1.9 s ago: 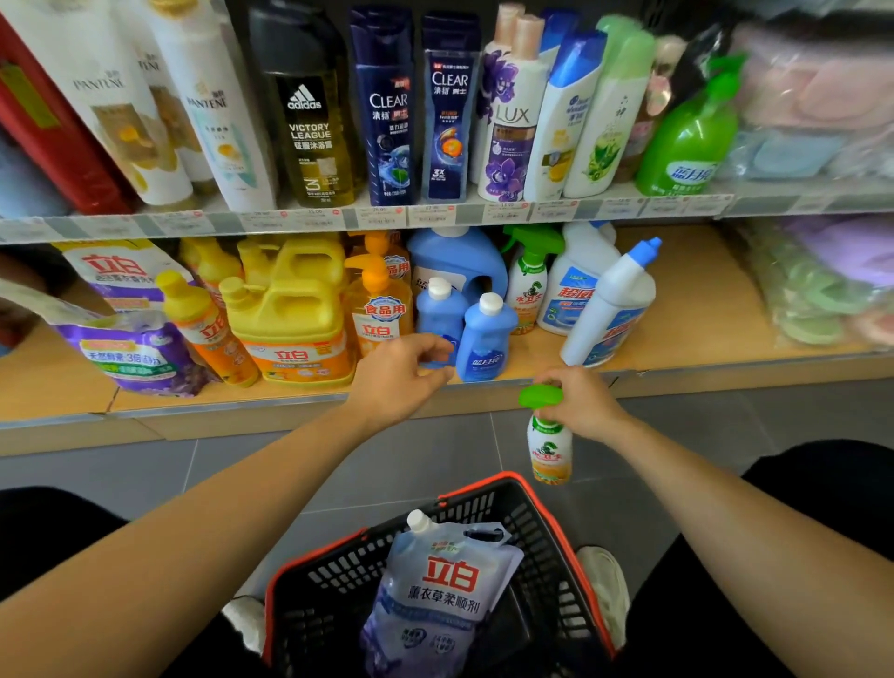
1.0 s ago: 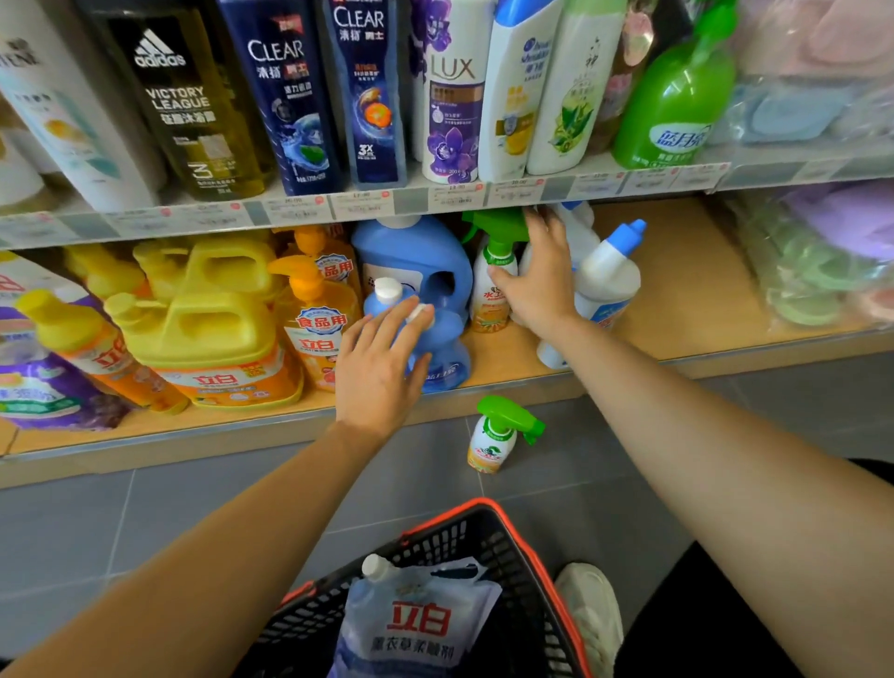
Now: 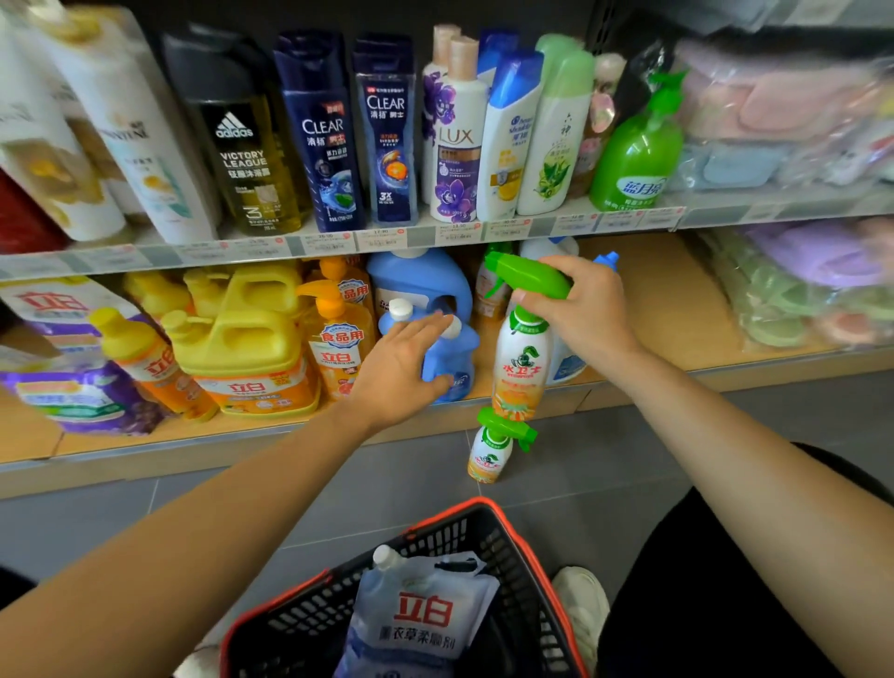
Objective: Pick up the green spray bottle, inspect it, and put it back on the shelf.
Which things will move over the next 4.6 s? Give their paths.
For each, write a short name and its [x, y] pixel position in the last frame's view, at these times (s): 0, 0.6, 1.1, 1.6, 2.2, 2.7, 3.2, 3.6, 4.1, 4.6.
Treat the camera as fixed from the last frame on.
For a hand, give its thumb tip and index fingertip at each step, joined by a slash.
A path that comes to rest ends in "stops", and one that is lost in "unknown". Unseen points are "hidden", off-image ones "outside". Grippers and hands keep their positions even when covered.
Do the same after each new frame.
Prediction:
white and orange spray bottle with green trigger: [524, 343] [410, 462] [414, 502] [410, 477] [422, 480] [417, 475] [395, 465] [391, 475] [405, 476] [393, 483]
left hand: [448, 375]/[449, 313] [429, 527]/[407, 441] [422, 564]/[436, 499] [444, 527]/[413, 470] [440, 531]/[429, 475] [345, 413]/[350, 388] [343, 415]/[361, 409] [356, 426]/[362, 396] [357, 431]/[362, 404] [361, 426]/[370, 412]
right hand: [517, 292]/[527, 279] [407, 406]/[408, 386] [405, 431]/[371, 420] [406, 417]/[410, 432] [420, 412]/[411, 419] [405, 438]/[393, 415] [399, 463]/[396, 403] [395, 459]/[395, 399] [403, 457]/[399, 405] [422, 408]/[421, 378]

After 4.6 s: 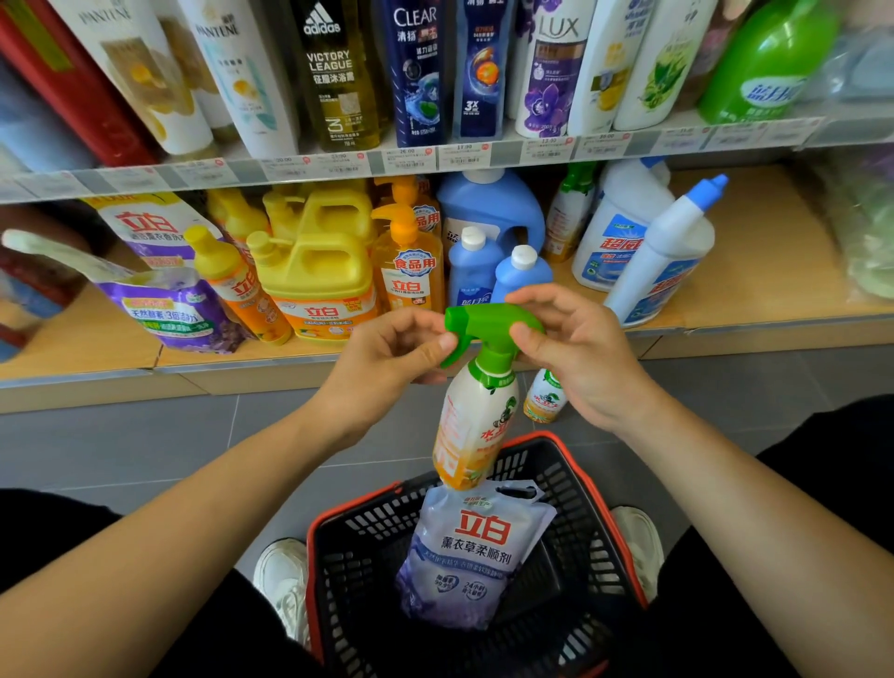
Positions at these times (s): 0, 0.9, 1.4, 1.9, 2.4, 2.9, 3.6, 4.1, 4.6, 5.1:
white and orange spray bottle with green trigger: [479, 400] [479, 394] [487, 404] [469, 370] [450, 300] [450, 291] [478, 275] [463, 266] [438, 325] [454, 334]
left hand: [448, 344]/[454, 332] [502, 438]/[490, 370] [530, 424]/[509, 386] [497, 393]/[488, 355] [444, 327]/[435, 284] [445, 333]/[432, 279] [447, 336]/[429, 265] [439, 322]/[430, 270] [451, 380]/[456, 291] [457, 362]/[445, 304]
right hand: [509, 330]/[507, 300] [516, 300]/[518, 278] [509, 313]/[516, 300] [516, 325]/[521, 286] [472, 392]/[485, 319] [486, 369]/[514, 306] [496, 341]/[482, 308] [483, 362]/[482, 313] [500, 327]/[475, 338] [489, 348]/[485, 305]

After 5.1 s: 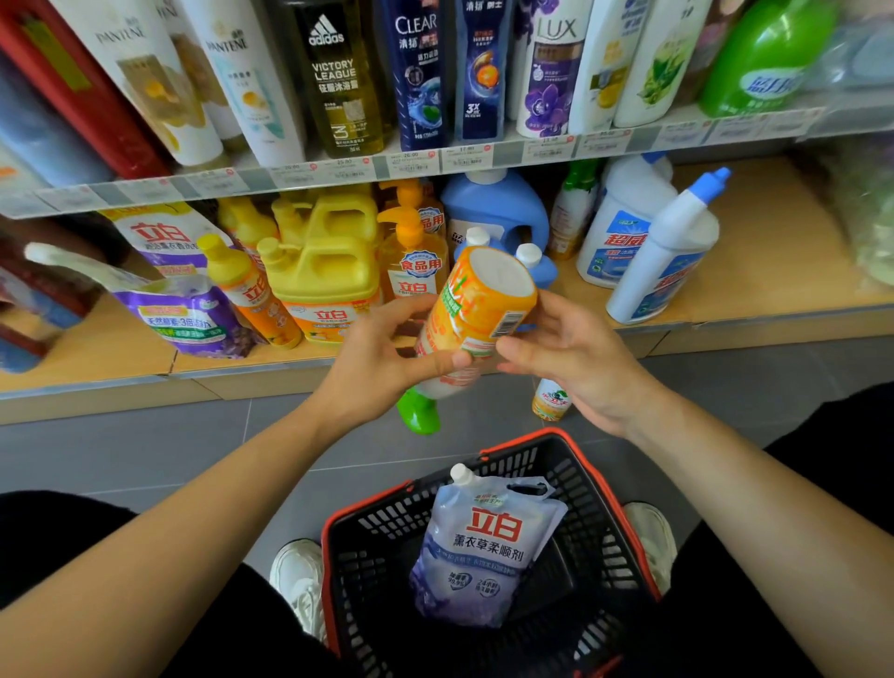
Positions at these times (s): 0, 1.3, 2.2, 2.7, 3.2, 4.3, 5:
white and orange spray bottle with green trigger: [461, 331] [462, 348] [467, 330] [485, 328] [534, 386] [559, 419] [559, 419]
white and orange spray bottle with green trigger: [571, 210] [571, 210] [571, 210] [571, 210] [571, 210] [571, 210] [588, 268]
left hand: [465, 359]/[451, 303] [486, 392]/[466, 303] [469, 322]/[449, 291] [459, 310]/[458, 313] [490, 392]/[488, 385] [529, 269]/[517, 253] [532, 271]/[528, 250]
right hand: [496, 344]/[490, 303] [512, 323]/[495, 286] [522, 423]/[518, 368] [546, 385]/[555, 354] [543, 375]/[539, 339] [550, 226]/[572, 205] [582, 225]/[594, 227]

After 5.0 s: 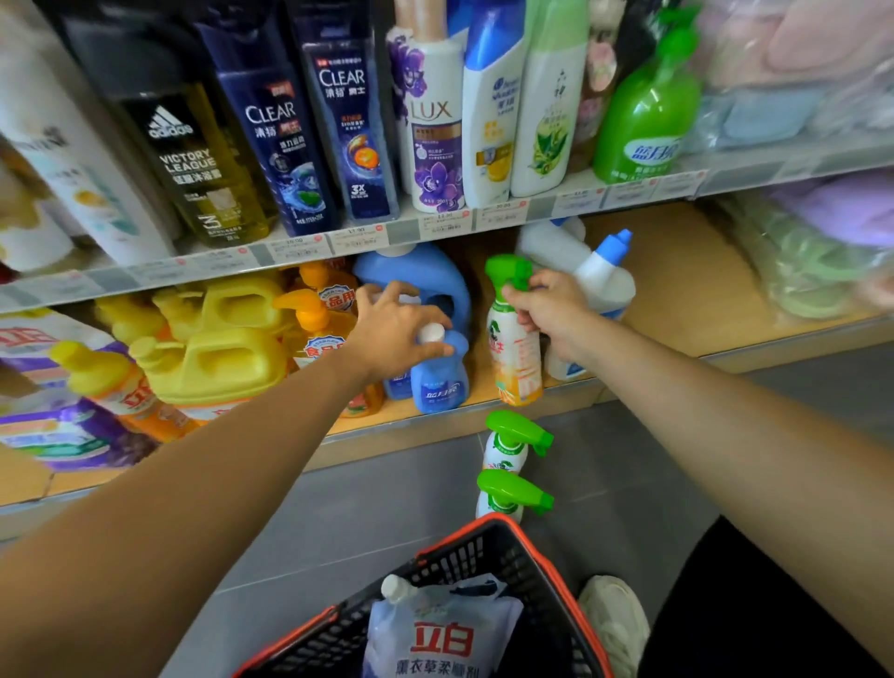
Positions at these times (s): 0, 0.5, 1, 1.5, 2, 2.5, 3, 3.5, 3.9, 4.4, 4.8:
white and orange spray bottle with green trigger: [513, 333] [537, 377] [407, 524] [339, 564] [330, 529] [355, 522] [363, 470] [347, 413] [341, 410] [341, 420] [344, 412]
left hand: [452, 345]/[447, 321] [425, 361]/[429, 309] [393, 467]/[395, 413] [346, 497]/[348, 439] [348, 485]/[338, 422] [340, 472]/[341, 415] [303, 395]/[305, 360] [280, 346]/[308, 329] [301, 342]/[326, 337] [292, 336]/[334, 339] [346, 377]/[345, 362]
right hand: [500, 290]/[512, 292] [526, 323]/[530, 317] [420, 437]/[411, 418] [391, 475]/[385, 426] [397, 455]/[390, 433] [414, 434]/[409, 401] [426, 468]/[407, 421] [391, 495]/[378, 439] [386, 481]/[380, 417] [378, 490]/[377, 421] [382, 468]/[379, 416]

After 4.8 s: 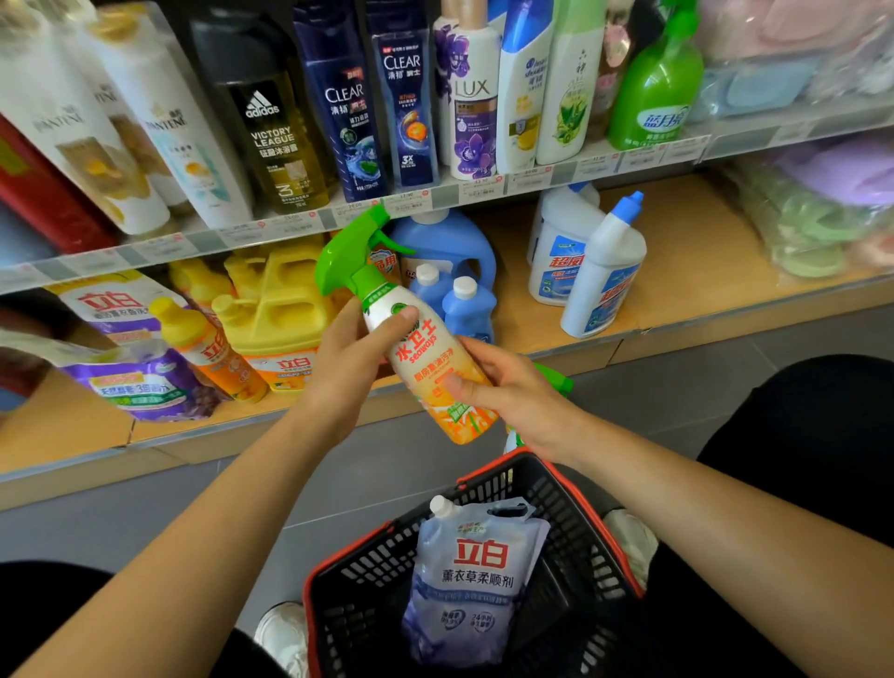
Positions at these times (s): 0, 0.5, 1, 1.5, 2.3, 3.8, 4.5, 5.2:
white and orange spray bottle with green trigger: [412, 335] [416, 335] [456, 369] [456, 354] [475, 365] [415, 334] [423, 374] [462, 343]
left hand: [411, 309]/[406, 302] [386, 321]/[394, 347] [453, 413]/[439, 321] [463, 393]/[430, 318] [473, 410]/[445, 332] [369, 309]/[376, 289] [393, 314]/[399, 305] [385, 337]/[380, 319]
right hand: [444, 381]/[434, 348] [461, 371]/[486, 305] [460, 408]/[464, 314] [460, 373]/[457, 313] [490, 325]/[492, 306] [450, 379]/[438, 342] [443, 421]/[430, 362] [528, 340]/[538, 324]

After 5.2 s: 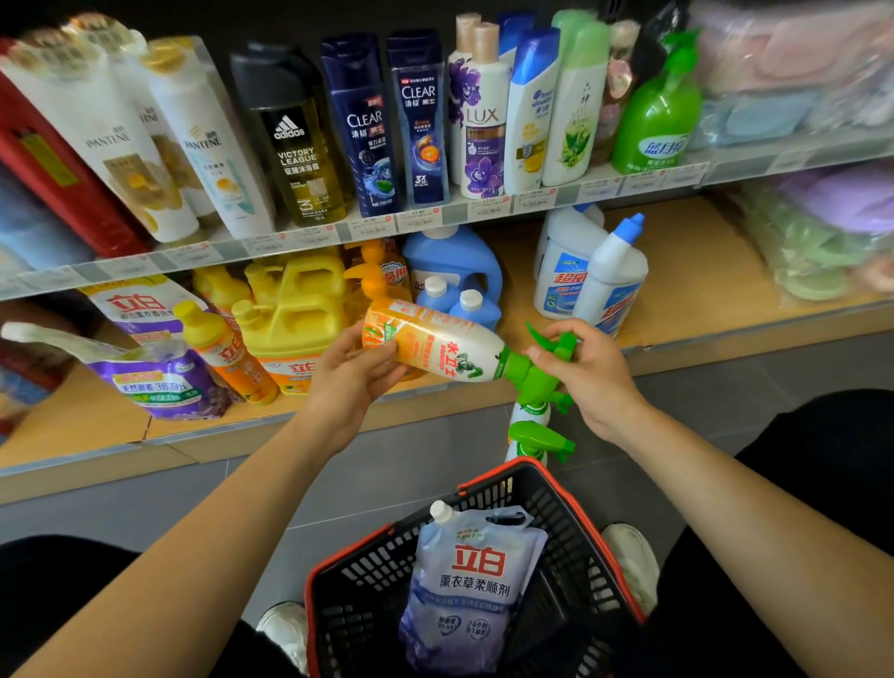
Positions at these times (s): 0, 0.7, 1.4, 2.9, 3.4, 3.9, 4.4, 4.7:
white and orange spray bottle with green trigger: [534, 408] [534, 408] [534, 408] [560, 404] [620, 330] [621, 312] [563, 299] [556, 299]
white and orange spray bottle with green trigger: [531, 445] [531, 445] [547, 424] [554, 282] [550, 302] [537, 286] [533, 247] [533, 247]
white and orange spray bottle with green trigger: [464, 351] [558, 318] [560, 263] [622, 208] stops
left hand: [393, 345]/[389, 327] [480, 393]/[475, 382] [538, 445]/[535, 421] [539, 252]/[524, 247] [540, 300]/[546, 261] [532, 275]/[529, 236] [530, 300]/[523, 245] [545, 298]/[535, 258]
right hand: [529, 351]/[538, 337] [550, 279]/[557, 262] [551, 251]/[552, 237] [561, 399]/[570, 392] [597, 338]/[599, 321] [605, 307]/[600, 298] [550, 282]/[545, 263] [544, 283]/[542, 265]

